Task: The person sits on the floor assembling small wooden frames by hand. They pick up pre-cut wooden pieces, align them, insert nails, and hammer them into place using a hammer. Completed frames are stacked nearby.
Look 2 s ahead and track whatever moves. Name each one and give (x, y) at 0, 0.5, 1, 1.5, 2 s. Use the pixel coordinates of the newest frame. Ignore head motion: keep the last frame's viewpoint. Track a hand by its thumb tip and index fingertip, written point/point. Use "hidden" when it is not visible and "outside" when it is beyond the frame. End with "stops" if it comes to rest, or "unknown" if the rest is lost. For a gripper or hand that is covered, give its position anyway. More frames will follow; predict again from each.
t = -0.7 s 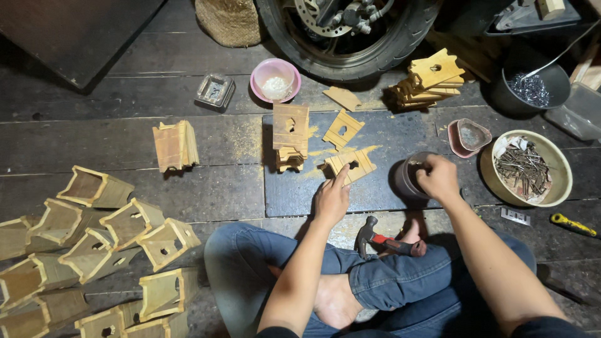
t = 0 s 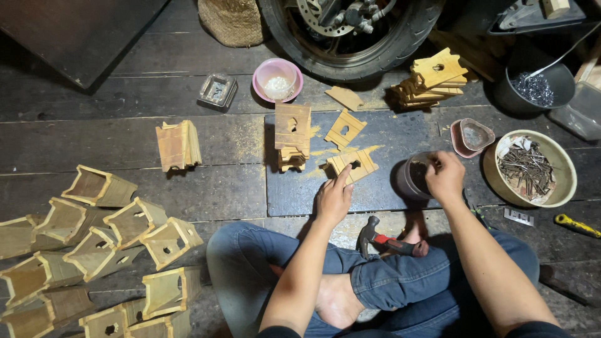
right hand: (431, 164)/(428, 158) (434, 164)/(430, 155) (372, 174)/(371, 167) (363, 177)/(361, 170) (362, 179)/(361, 175)

